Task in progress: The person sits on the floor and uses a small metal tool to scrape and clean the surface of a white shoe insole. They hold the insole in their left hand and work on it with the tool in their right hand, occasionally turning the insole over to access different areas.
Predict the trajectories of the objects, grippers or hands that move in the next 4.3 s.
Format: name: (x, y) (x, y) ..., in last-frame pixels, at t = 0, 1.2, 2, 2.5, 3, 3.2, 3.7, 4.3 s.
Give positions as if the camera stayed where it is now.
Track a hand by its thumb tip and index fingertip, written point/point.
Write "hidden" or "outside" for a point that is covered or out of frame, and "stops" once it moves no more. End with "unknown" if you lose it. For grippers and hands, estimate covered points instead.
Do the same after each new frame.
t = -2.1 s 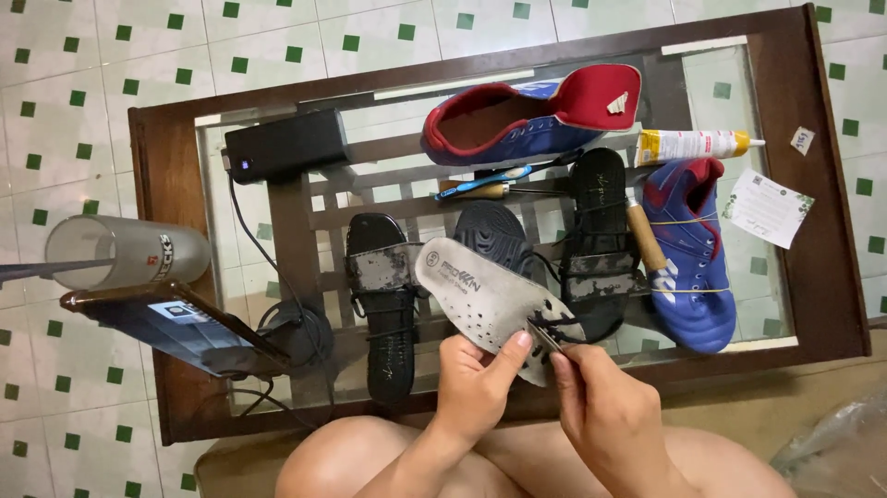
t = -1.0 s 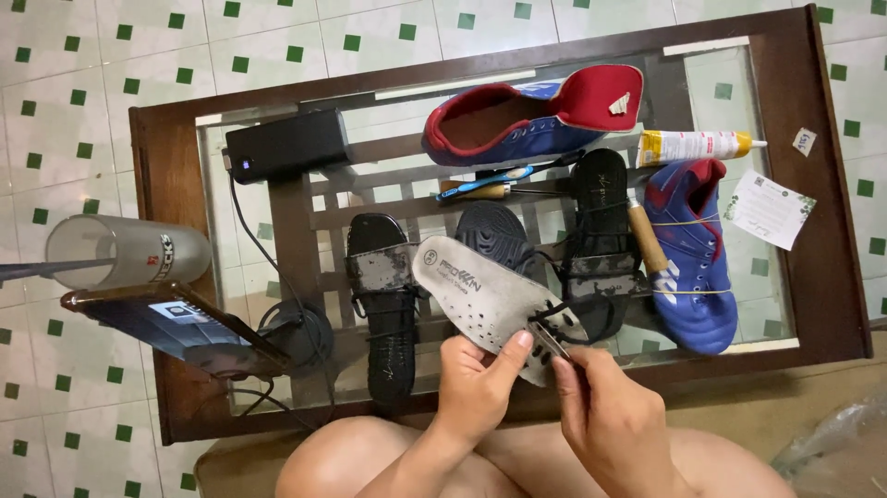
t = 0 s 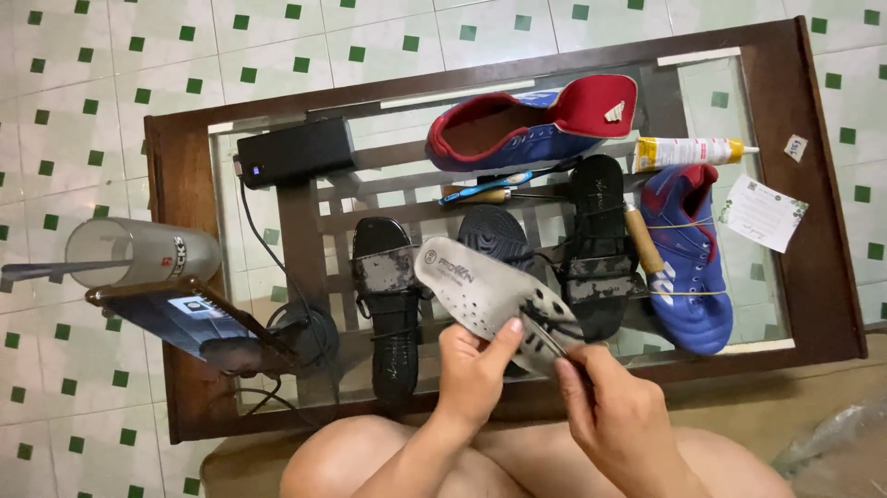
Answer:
white perforated insole with black lace: (495, 296) (466, 271) (477, 290) (490, 293) (488, 304) stops
small metal tweezers: (550, 342) (700, 400) (520, 325) (543, 338) stops
left hand: (513, 328)/(524, 326) (488, 278)/(477, 270) (479, 281)/(482, 283) (505, 316)/(511, 304) (509, 335)/(503, 337) (515, 336)/(514, 341) (513, 336)/(519, 337) (515, 339)/(521, 345)
right hand: (565, 372)/(567, 359) (703, 418)/(703, 395) (541, 343)/(543, 334) (558, 354)/(554, 333) (560, 358)/(561, 342) (559, 359)/(559, 338) (563, 359)/(565, 342) (564, 363)/(559, 350)

